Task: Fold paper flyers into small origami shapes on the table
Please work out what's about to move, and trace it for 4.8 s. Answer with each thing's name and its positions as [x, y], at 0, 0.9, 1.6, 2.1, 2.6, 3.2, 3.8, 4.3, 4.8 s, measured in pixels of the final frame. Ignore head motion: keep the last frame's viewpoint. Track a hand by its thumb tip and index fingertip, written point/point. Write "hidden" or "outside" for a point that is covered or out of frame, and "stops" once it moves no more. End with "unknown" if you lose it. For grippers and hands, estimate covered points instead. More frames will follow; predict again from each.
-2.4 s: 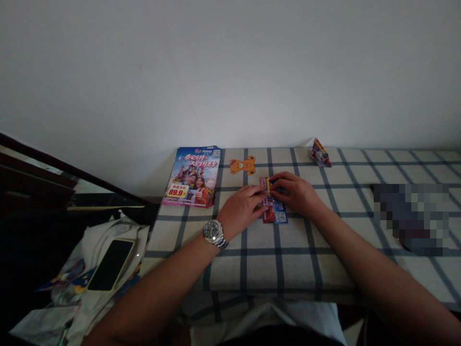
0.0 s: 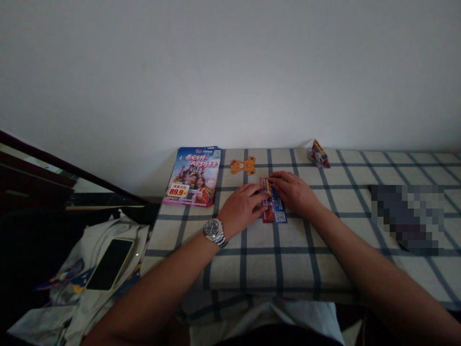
right hand: [274, 186]/[266, 181] [273, 192]/[264, 184] [269, 194]/[264, 186] [267, 190]/[266, 187] [268, 193]/[265, 187] [269, 199]/[263, 186] [268, 206]/[262, 187] [269, 211]/[262, 186] [270, 213]/[262, 186]

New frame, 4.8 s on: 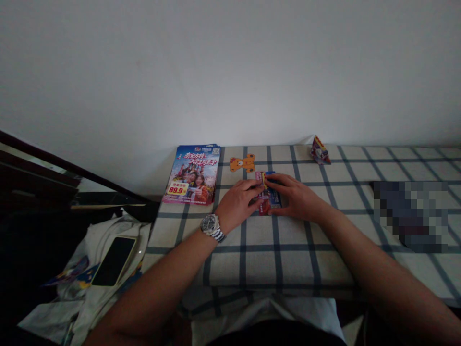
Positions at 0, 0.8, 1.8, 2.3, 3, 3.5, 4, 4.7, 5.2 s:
right hand: [270, 210]/[262, 183] [270, 207]/[263, 184] [270, 194]/[268, 188] [271, 210]/[267, 190] [269, 188]/[269, 187] [269, 185]/[269, 186] [269, 179]/[270, 181] [269, 169]/[269, 172] [268, 169]/[270, 171]

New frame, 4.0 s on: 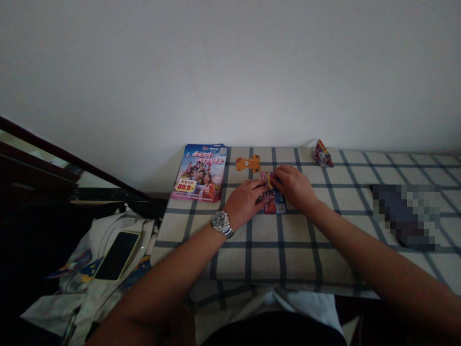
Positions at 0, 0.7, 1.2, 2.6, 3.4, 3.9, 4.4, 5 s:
right hand: [272, 179]/[273, 181] [273, 170]/[273, 173] [272, 170]/[273, 172] [276, 190]/[272, 184] [277, 205]/[278, 206] [280, 212]/[280, 212] [279, 202]/[284, 204] [275, 197]/[281, 198]

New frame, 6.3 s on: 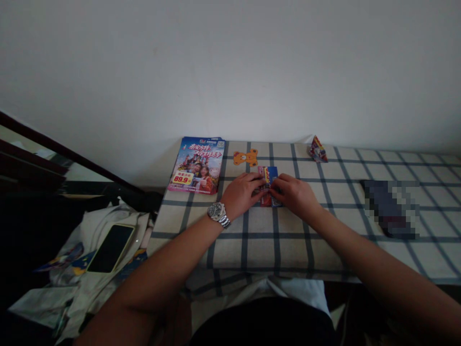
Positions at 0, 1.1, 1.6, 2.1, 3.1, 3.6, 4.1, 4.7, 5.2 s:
partly folded colorful paper flyer: [268, 186] [268, 188] [268, 187] [264, 188] [258, 175] [258, 177] [260, 175] [262, 175] [261, 180]
left hand: [266, 191]/[268, 183] [267, 192]/[267, 185] [266, 193]/[268, 184] [263, 194]/[267, 186] [252, 187]/[254, 174] [254, 185]/[257, 177] [251, 185]/[258, 177] [252, 177]/[254, 172] [250, 178]/[250, 164]
right hand: [271, 189]/[274, 190] [268, 165]/[270, 167] [269, 172]/[267, 171] [268, 177]/[262, 173] [269, 179]/[267, 175] [267, 188]/[263, 179] [273, 183]/[266, 180] [278, 177]/[273, 176] [275, 176]/[274, 173]

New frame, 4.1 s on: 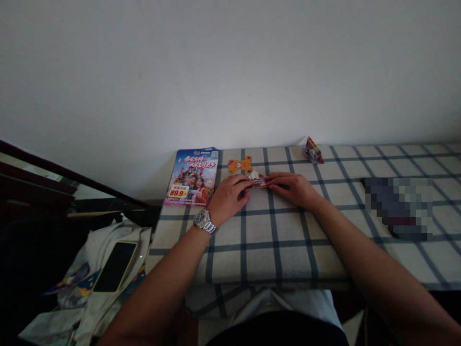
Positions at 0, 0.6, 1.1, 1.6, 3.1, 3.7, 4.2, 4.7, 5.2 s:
partly folded colorful paper flyer: [257, 182] [258, 181] [259, 186] [260, 183] [260, 189] [260, 193] stops
left hand: [249, 192]/[256, 184] [249, 185]/[250, 180] [247, 185]/[246, 171] [252, 193]/[257, 183] [251, 194]/[255, 177] [252, 194]/[257, 187] [253, 195]/[256, 191] [250, 192]/[255, 186] [253, 194]/[258, 185]
right hand: [271, 188]/[265, 186] [275, 183]/[270, 181] [272, 182]/[271, 178] [273, 180]/[271, 177] [270, 187]/[268, 181] [267, 190]/[267, 189] [267, 193]/[262, 192] [266, 197]/[262, 195] [266, 200]/[261, 196]

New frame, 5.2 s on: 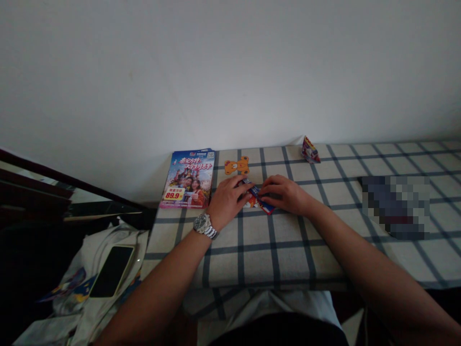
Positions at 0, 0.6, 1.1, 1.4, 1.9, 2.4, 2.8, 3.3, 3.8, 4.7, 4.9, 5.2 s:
partly folded colorful paper flyer: [255, 196] [256, 189] [259, 185] [260, 187] [261, 189] stops
left hand: [250, 195]/[255, 185] [249, 193]/[251, 188] [251, 194]/[256, 188] [252, 197]/[258, 188] [253, 198]/[258, 190] [257, 200]/[260, 192] [257, 203]/[260, 197] [257, 203]/[261, 196] [259, 203]/[262, 194] [249, 201]/[262, 194] [257, 202]/[261, 194] [258, 203]/[261, 194]
right hand: [263, 201]/[258, 197] [264, 196]/[258, 192] [266, 193]/[261, 188] [266, 193]/[261, 188] [266, 194]/[261, 193] [265, 194]/[258, 192] [265, 193]/[259, 191] [265, 189]/[256, 183] [262, 189]/[254, 183] [262, 190]/[253, 183] [262, 190]/[254, 183] [264, 197]/[254, 182]

